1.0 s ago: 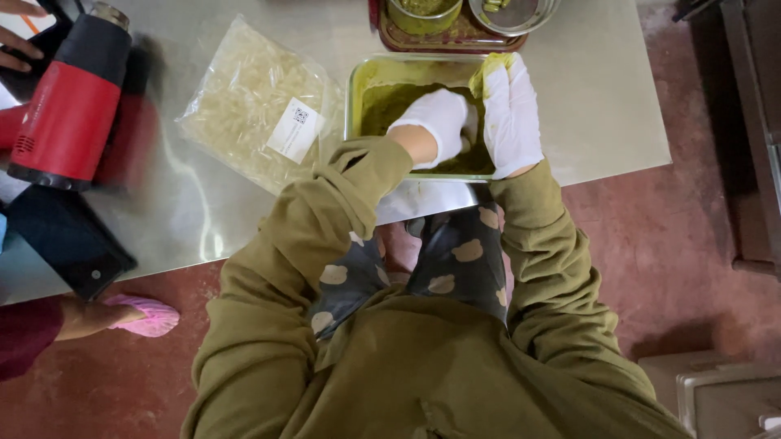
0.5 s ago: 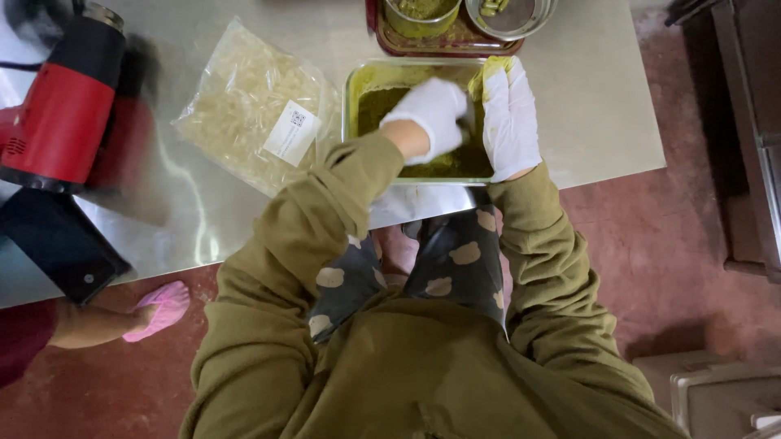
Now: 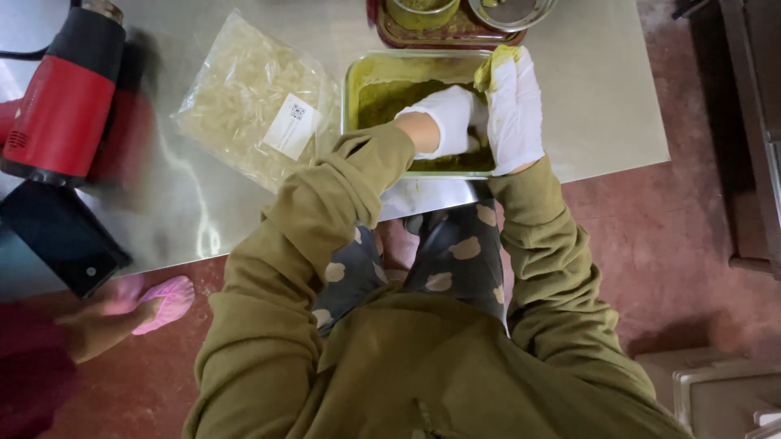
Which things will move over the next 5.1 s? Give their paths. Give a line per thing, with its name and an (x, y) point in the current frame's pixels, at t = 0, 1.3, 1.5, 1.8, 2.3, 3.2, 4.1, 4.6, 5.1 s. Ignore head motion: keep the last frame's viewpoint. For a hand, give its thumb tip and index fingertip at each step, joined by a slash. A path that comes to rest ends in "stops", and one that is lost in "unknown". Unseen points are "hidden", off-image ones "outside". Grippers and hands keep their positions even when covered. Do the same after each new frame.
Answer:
left hand: (471, 140)/(473, 139) (465, 159)/(476, 157) (462, 156)/(473, 151) (462, 157)/(479, 157) (467, 147)/(472, 153) (466, 153)/(464, 154) (460, 145)/(473, 150) (461, 160)/(472, 161) (437, 90)/(446, 74)
right hand: (505, 55)/(492, 77) (498, 57)/(482, 75) (495, 59)/(480, 78) (491, 62)/(477, 81) (490, 60)/(476, 79) (488, 63)/(475, 81) stops

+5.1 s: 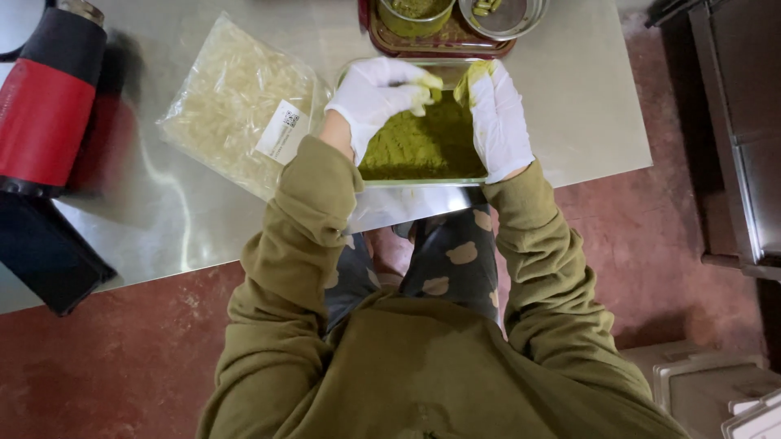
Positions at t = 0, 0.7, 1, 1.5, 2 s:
right hand: (476, 69)/(465, 91) (455, 78)/(447, 97) (458, 84)/(443, 70) (457, 79)/(449, 105) (454, 82)/(445, 92)

